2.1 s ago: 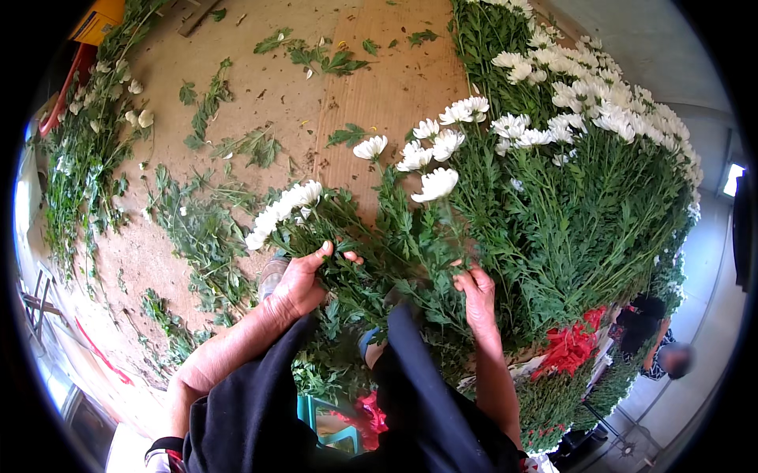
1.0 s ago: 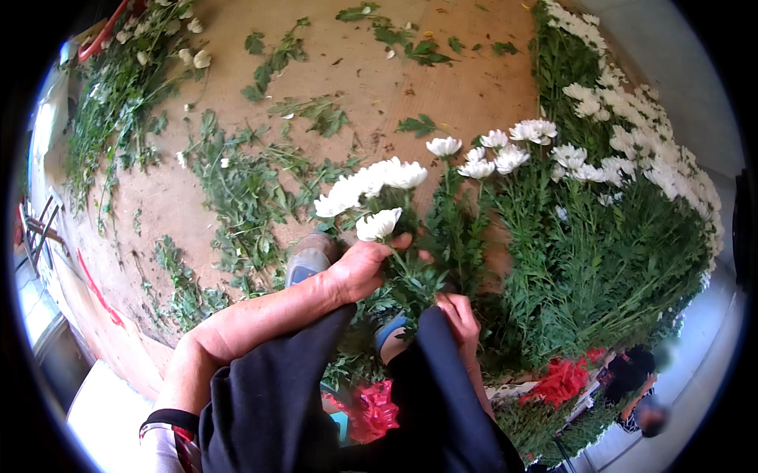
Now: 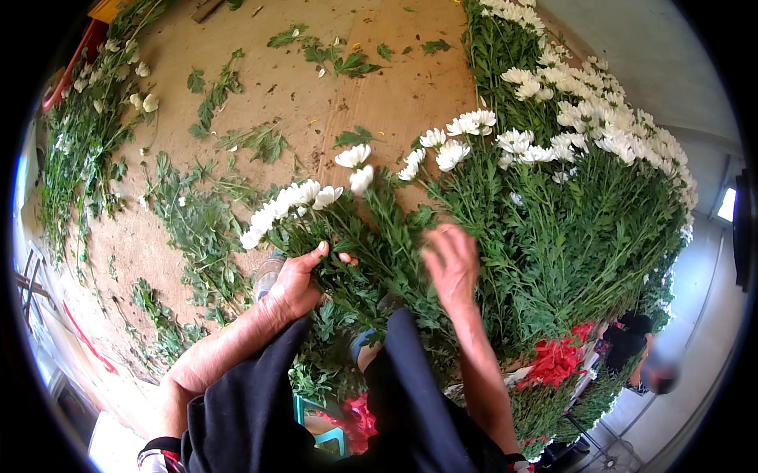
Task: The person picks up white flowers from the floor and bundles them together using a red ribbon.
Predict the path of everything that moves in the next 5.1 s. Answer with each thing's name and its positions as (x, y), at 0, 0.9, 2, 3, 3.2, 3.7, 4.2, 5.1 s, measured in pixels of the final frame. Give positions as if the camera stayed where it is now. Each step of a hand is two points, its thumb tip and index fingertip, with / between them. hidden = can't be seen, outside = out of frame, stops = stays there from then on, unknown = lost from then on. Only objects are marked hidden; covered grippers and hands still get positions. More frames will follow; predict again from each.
bunch of white chrysanthemums: (326, 245) (329, 240) (332, 245) (344, 235) (338, 234) (338, 239) (346, 236) (311, 269)
left hand: (323, 240)/(337, 243) (347, 247)/(359, 242) (330, 230)/(346, 235) (357, 238)/(372, 233) (355, 236)/(363, 234) (359, 240)/(361, 224) (373, 248)/(378, 229) (293, 240)/(301, 237)
right hand: (424, 250)/(433, 236) (392, 284)/(392, 263) (461, 242)/(472, 234) (398, 267)/(401, 257) (397, 268)/(397, 255) (410, 291)/(398, 278) (398, 297)/(389, 278) (506, 308)/(503, 316)

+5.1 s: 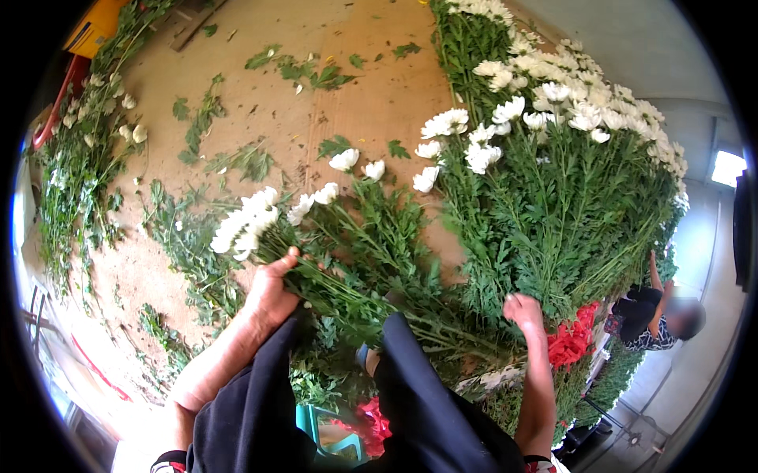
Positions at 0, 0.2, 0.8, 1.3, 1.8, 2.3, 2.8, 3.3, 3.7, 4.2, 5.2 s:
bunch of white chrysanthemums: (310, 278) (311, 279) (313, 281) (316, 272) (322, 259) (324, 264) (324, 261) (326, 262) (343, 257) (354, 254) (359, 268)
white chrysanthemum stem: (370, 207) (370, 207) (370, 207) (370, 207) (370, 207) (378, 209) (351, 237) hidden hidden hidden hidden
left hand: (290, 252)/(298, 248) (303, 259)/(318, 265) (306, 260)/(322, 266) (316, 247)/(333, 252) (333, 269)/(342, 262) (335, 262)/(343, 252) (341, 263)/(350, 253) (338, 257)/(346, 252) (348, 255)/(361, 237) (348, 265)/(349, 238) (381, 316)/(392, 294)
right hand: (507, 298)/(505, 307) (442, 269)/(444, 267) (382, 271)/(393, 241) (408, 269)/(413, 235) (375, 304)/(370, 274) (404, 259)/(413, 245) (402, 289)/(396, 266) (379, 312)/(372, 293) (375, 306)/(380, 300) (375, 316)/(382, 312) (375, 330)/(397, 253)

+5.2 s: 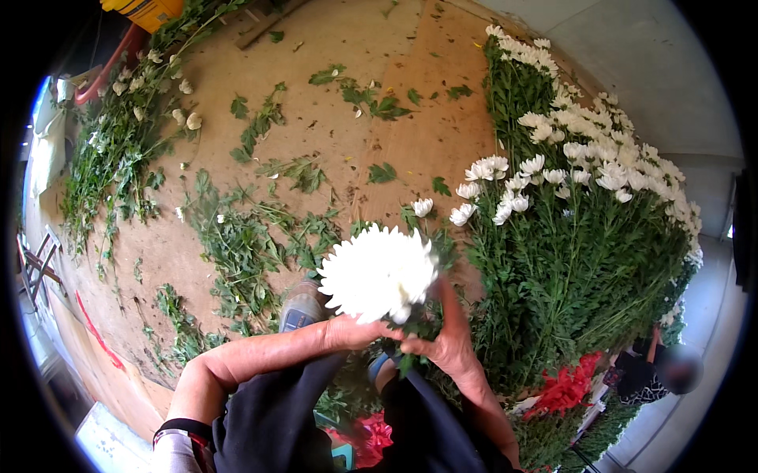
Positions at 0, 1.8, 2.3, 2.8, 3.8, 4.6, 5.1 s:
bunch of white chrysanthemums: (391, 290) (384, 259) (400, 262) (420, 284) (379, 275) stops
white chrysanthemum stem: (438, 242) (445, 264) (419, 270) hidden hidden hidden hidden
white chrysanthemum stem: hidden hidden hidden hidden hidden (546, 215) (439, 263)
left hand: (402, 336)/(414, 318) (401, 278)/(403, 266) (396, 308)/(408, 291) (428, 332)/(442, 313) (391, 283)/(393, 274) (392, 286)/(396, 277) (399, 302)/(410, 290)
right hand: (399, 347)/(429, 281) (445, 321)/(440, 313) (429, 323)/(429, 317) (440, 339)/(441, 327) (477, 281)/(478, 277) (539, 282)/(543, 274) (465, 320)/(468, 311)

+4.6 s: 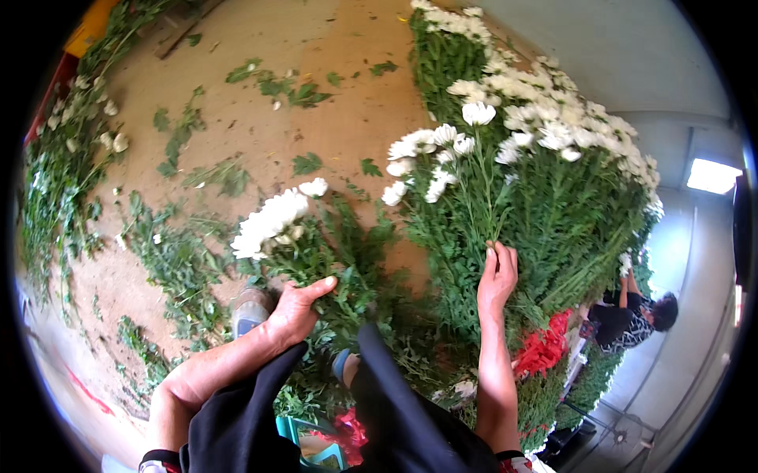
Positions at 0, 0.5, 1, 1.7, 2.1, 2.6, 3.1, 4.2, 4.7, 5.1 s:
bunch of white chrysanthemums: (317, 272) (319, 271) (335, 271) (329, 266) (252, 268) hidden outside outside outside outside
white chrysanthemum stem: (487, 183) (379, 248) hidden hidden hidden hidden hidden hidden hidden hidden
left hand: (332, 280)/(335, 269) (341, 296)/(351, 281) (344, 313)/(358, 287) (353, 287)/(357, 269) (249, 255)/(256, 269) unknown
right hand: (489, 252)/(493, 243) (417, 302)/(417, 293) (402, 322)/(401, 313) (389, 330)/(385, 314) (408, 327)/(399, 331) (480, 401)/(513, 346) outside outside outside (482, 430)/(479, 425)

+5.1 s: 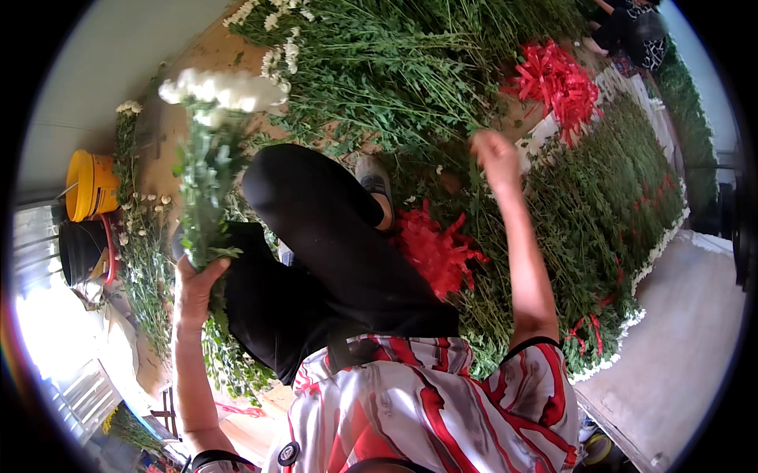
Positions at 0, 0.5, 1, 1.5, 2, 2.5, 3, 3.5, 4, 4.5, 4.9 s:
bunch of white chrysanthemums: (211, 225) (218, 227) (220, 223) (183, 215) (298, 226) (300, 265) (274, 280) (277, 278) (277, 272) stops
red ribbon: hidden hidden (431, 191) (422, 50) (310, 245) (281, 209) (278, 245) (273, 238) (283, 257) (285, 241) (290, 253)
left hand: (226, 259)/(222, 246) (233, 258)/(229, 244) (236, 257)/(233, 240) (209, 259)/(211, 237) (320, 248)/(300, 225) (337, 244)/(334, 230) (303, 253)/(301, 239) (271, 222)/(289, 240) (288, 249)/(277, 242) (284, 238)/(269, 236) (254, 240)/(247, 253)
right hand: (472, 146)/(470, 146) (422, 225)/(427, 230) (435, 205)/(434, 209) (447, 62)/(439, 58) (331, 255)/(330, 249) (265, 200)/(263, 194) (285, 186)/(279, 208) (272, 216)/(275, 199) (294, 247)/(293, 238) (290, 224)/(285, 221) (360, 256)/(360, 254)

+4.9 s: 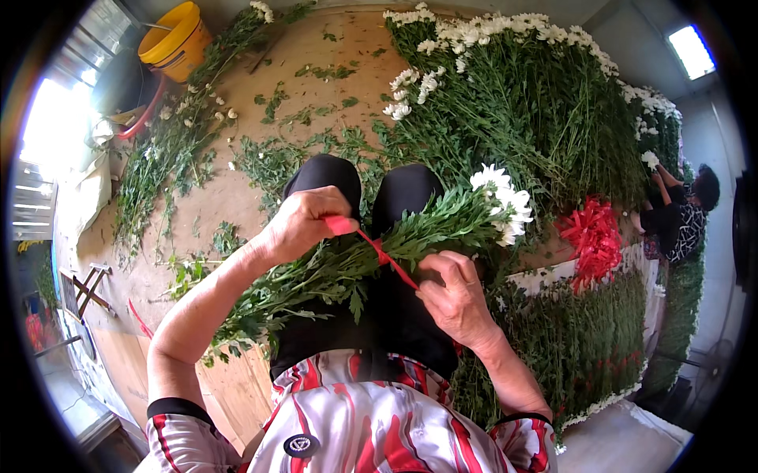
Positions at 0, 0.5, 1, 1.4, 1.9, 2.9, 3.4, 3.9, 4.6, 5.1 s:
bunch of white chrysanthemums: (361, 258) (345, 262) (345, 262) (345, 262) (345, 262) (304, 275) (321, 248) (449, 238) (556, 366) (461, 418)
red ribbon: (381, 254) (396, 257) (389, 256) (388, 262) (383, 265) (396, 268) (442, 271) (473, 262) (553, 381) (462, 444)
left hand: (361, 222)/(341, 228) (398, 266)/(404, 256) (388, 247)/(397, 253) (383, 255)/(387, 250) (390, 246)/(386, 236) (272, 289)/(274, 242) (237, 255)/(236, 220) (202, 214)/(206, 209) (363, 140)/(372, 126) (370, 137)/(370, 129)
right hand: (430, 291)/(435, 291) (414, 258)/(408, 260) (403, 263)/(406, 255) (406, 253)/(405, 236) (407, 244)/(406, 233) (424, 288)/(417, 287) (488, 232)/(475, 215) (488, 242)/(487, 239) (565, 380)/(560, 375) (469, 443)/(459, 442)

